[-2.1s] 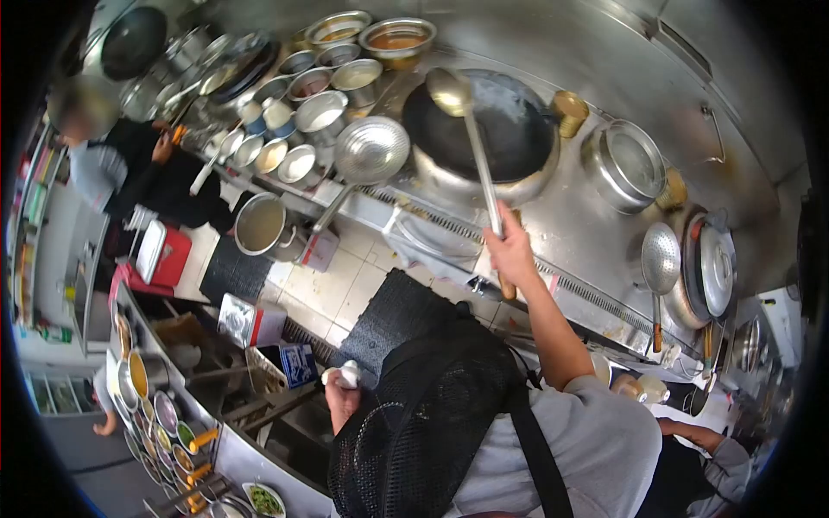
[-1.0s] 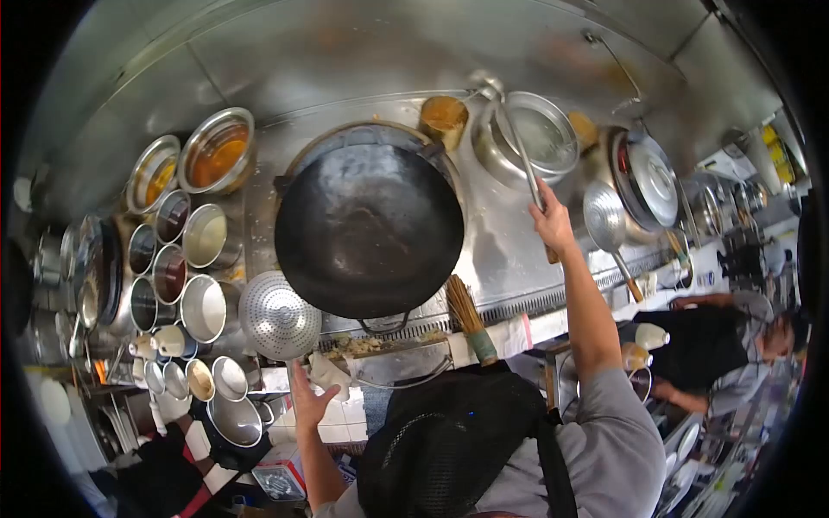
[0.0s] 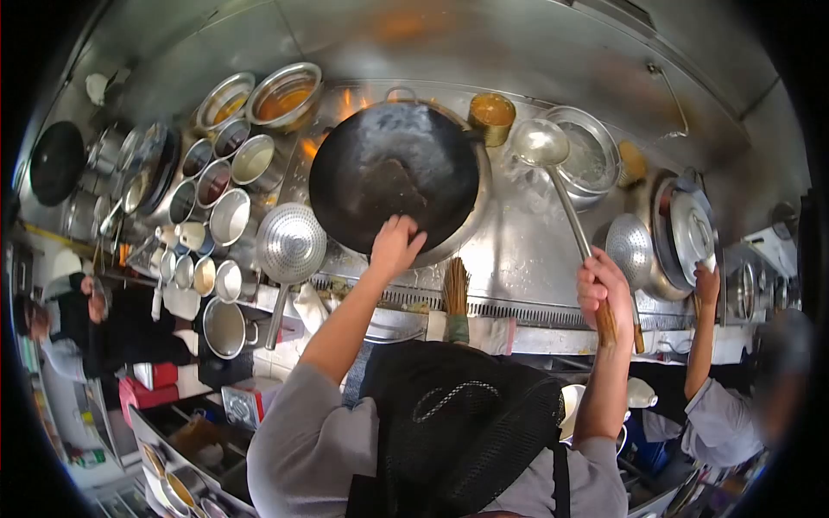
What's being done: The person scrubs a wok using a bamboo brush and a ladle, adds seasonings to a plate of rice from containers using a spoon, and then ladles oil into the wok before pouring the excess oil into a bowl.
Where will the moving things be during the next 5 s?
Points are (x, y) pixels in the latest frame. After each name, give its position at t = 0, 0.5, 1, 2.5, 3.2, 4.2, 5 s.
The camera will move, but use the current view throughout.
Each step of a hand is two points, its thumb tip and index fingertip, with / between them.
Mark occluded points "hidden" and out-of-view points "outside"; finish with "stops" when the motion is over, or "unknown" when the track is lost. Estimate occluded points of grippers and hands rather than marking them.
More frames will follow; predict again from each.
steel ladle with wooden handle: (569, 214) (591, 186) (593, 202) (593, 155) (576, 199) (584, 183) (314, 222)
left hand: (423, 235)/(413, 230) (397, 197)/(401, 187) (522, 189)/(520, 175) (377, 273)/(374, 261) (428, 192)/(424, 186) (383, 276)/(381, 265) (330, 270)/(314, 241)
right hand: (592, 259)/(589, 248) (590, 248)/(600, 226) (588, 240)/(583, 235) (589, 172)/(596, 161) (593, 217)/(588, 212) (594, 195)/(596, 200) (399, 264)/(403, 250)

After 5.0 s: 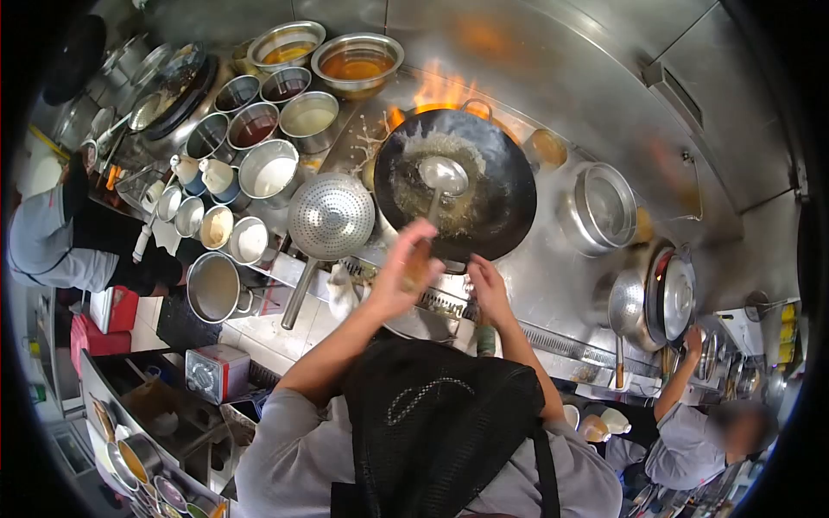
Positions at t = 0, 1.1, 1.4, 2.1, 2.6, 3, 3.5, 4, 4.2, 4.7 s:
steel ladle with wooden handle: (434, 210) (366, 186) (365, 182) (382, 190) (394, 208) (411, 226) (407, 218) (411, 208) (411, 206) (399, 211)
bamboo wok brush: (484, 334) (460, 192) (463, 186) (462, 190) (447, 203) (457, 187) (482, 191) (522, 164) (483, 175) (500, 190)
left hand: (436, 263)/(432, 230) (325, 219)/(324, 225) (309, 202)/(309, 211) (309, 202)/(309, 210) (347, 246)/(342, 231) (364, 270)/(375, 282) (373, 275)/(376, 277) (381, 263)/(395, 264) (380, 257)/(398, 258) (370, 260)/(388, 259)
right hand: (473, 270)/(474, 257) (470, 225)/(471, 198) (466, 202)/(474, 184) (475, 216)/(480, 190) (449, 224)/(458, 209) (463, 225)/(468, 193) (489, 206)/(499, 186) (524, 193)/(533, 172) (500, 208)/(509, 181) (509, 212)/(517, 186)

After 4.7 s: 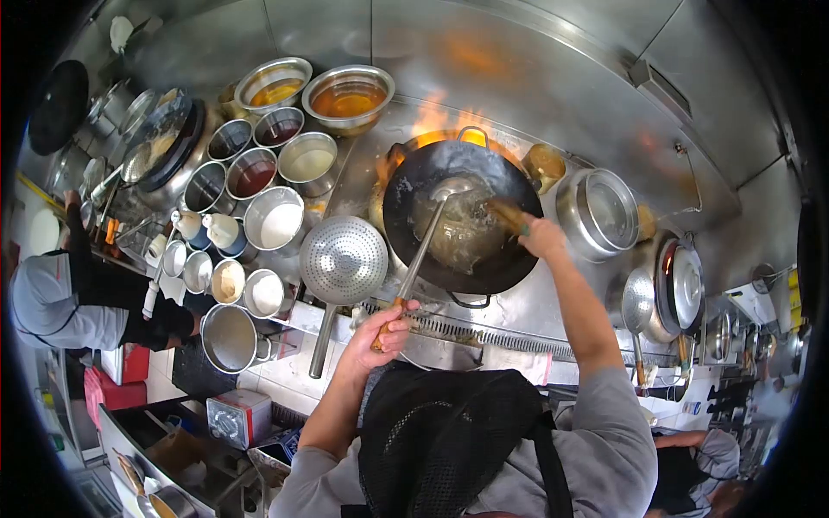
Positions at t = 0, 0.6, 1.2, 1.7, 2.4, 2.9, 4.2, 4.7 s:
steel ladle with wooden handle: (420, 256) (430, 266) (453, 246) (499, 275) (551, 311) (543, 327) (547, 321) (547, 321)
bamboo wok brush: (509, 216) (506, 217) (559, 220) (617, 249) (654, 291) (632, 294) (442, 203) (467, 255)
white cloth: (361, 320) (361, 320) (361, 320) (361, 320) (361, 320) (361, 320) (383, 319) (415, 322)
left hand: (397, 308)/(414, 305) (395, 328)/(388, 308) (397, 320)/(393, 301) (435, 357)/(432, 338) (513, 387)/(514, 366) (522, 377)/(523, 373) (390, 317)/(379, 307) (403, 307)/(413, 304)
right hand: (521, 237)/(525, 211) (515, 232)/(518, 205) (596, 234)/(587, 206) (646, 277)/(644, 244) (647, 328)/(653, 307) (631, 322)/(640, 308) (455, 227)/(464, 212) (490, 255)/(484, 240)

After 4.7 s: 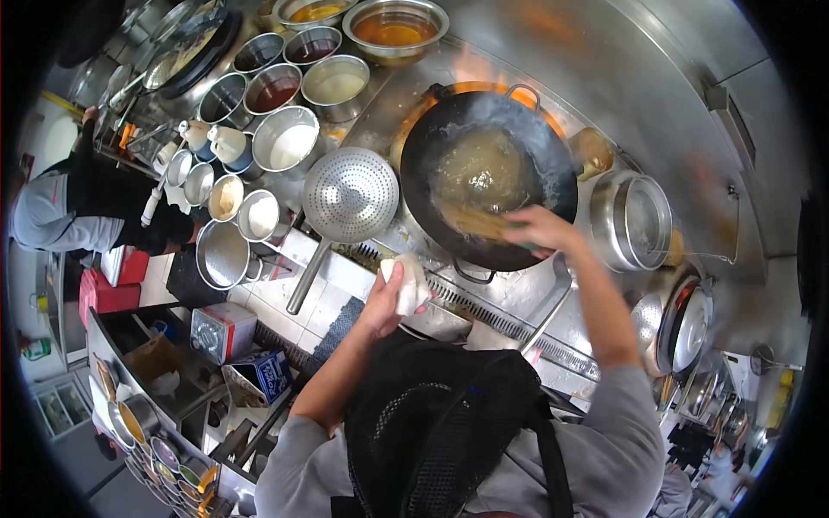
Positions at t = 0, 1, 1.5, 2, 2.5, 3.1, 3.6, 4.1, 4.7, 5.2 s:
bamboo wok brush: (482, 224) (544, 190) (471, 228) (462, 137) (455, 153) (479, 176) (480, 139) (535, 186) (515, 142) (525, 240)
white cloth: (405, 282) (456, 269) (449, 264) (445, 256) stops
left hand: (396, 264)/(410, 262) (460, 261)/(460, 255) (454, 258)/(454, 253) (456, 253)/(448, 249) (452, 251)/(444, 244) (451, 249)/(451, 244) (450, 252)/(450, 245) (452, 257)/(449, 252) stops
right hand: (508, 233)/(506, 213) (545, 218)/(555, 196) (495, 253)/(495, 228) (458, 149)/(455, 150) (457, 167)/(462, 164) (482, 206)/(499, 185) (481, 167)/(494, 154) (537, 216)/(546, 193) (517, 176)/(531, 156) (530, 257)/(529, 232)

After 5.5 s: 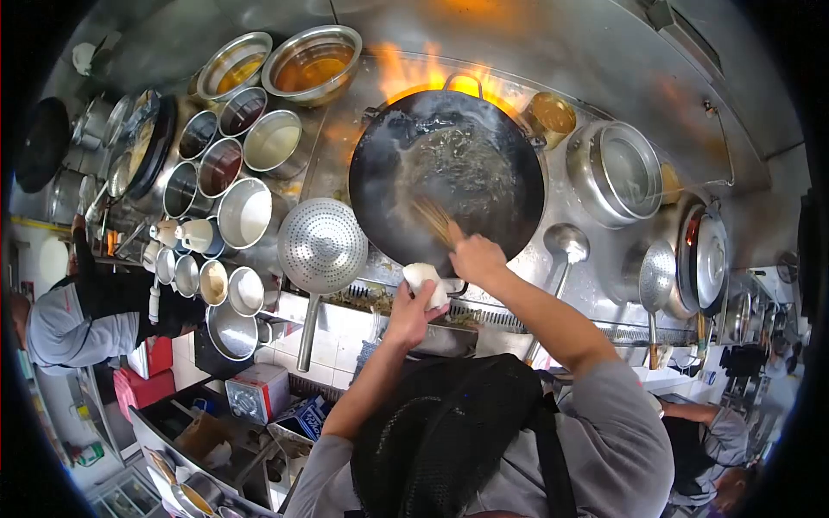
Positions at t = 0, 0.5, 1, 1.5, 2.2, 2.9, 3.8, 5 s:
black wok: (447, 184) (443, 184) (438, 188) (436, 188) (435, 183) (449, 190) (489, 215) (454, 188)
bamboo wok brush: (438, 223) (402, 172) (484, 250) (494, 202) (408, 165) (551, 292) (519, 272) (696, 216)
white cloth: (425, 282) (425, 281) (424, 284) (424, 283) (424, 282) (429, 284) (466, 327) (424, 278)
left hand: (430, 283)/(428, 275) (429, 282)/(424, 272) (429, 282)/(427, 275) (431, 281)/(428, 275) (429, 280)/(426, 274) (441, 275)/(437, 269) (476, 324)/(443, 308) (433, 272)/(418, 261)
right hand: (465, 256)/(469, 231) (421, 206)/(431, 181) (496, 249)/(492, 231) (505, 224)/(510, 204) (421, 199)/(434, 181) (531, 332)/(560, 313) (523, 277)/(511, 277) (654, 265)/(692, 246)

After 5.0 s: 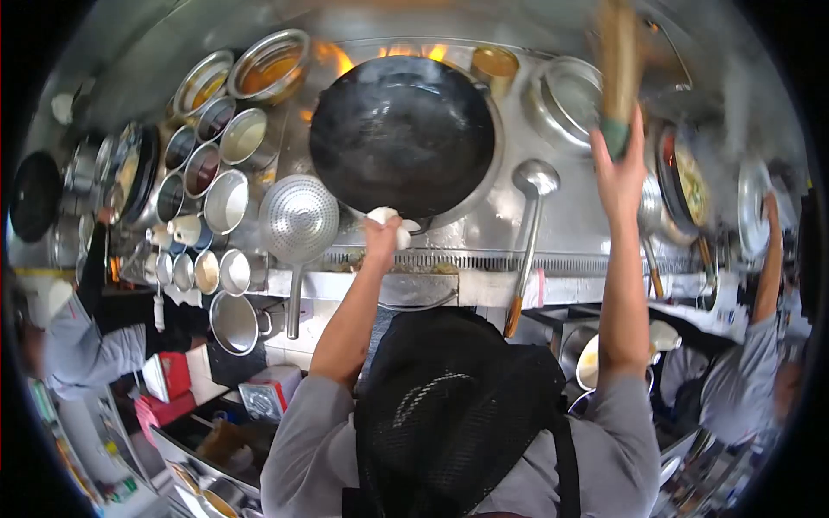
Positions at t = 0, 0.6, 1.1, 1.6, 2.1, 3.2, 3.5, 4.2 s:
black wok: (402, 137) (401, 140) (449, 163) (395, 135) stops
bamboo wok brush: (618, 80) (558, 199) (525, 153) outside (338, 156) (436, 144) (412, 186) (484, 252)
white cloth: (390, 225) (389, 226) (386, 267) (386, 220) (382, 226) (386, 226) (383, 226) (326, 283)
left hand: (396, 217)/(383, 212) (398, 218)/(398, 213) (399, 273)/(372, 245) (390, 217)/(376, 209) (383, 218)/(379, 212) (388, 213)/(382, 217) (382, 211)/(378, 214) (328, 282)/(315, 264)
right hand: (592, 140)/(629, 113) (529, 261)/(566, 229) (500, 222)/(517, 183) (545, 28)/outside (360, 173)/(360, 145) (441, 161)/(445, 142) (440, 179)/(444, 167) (477, 290)/(500, 270)

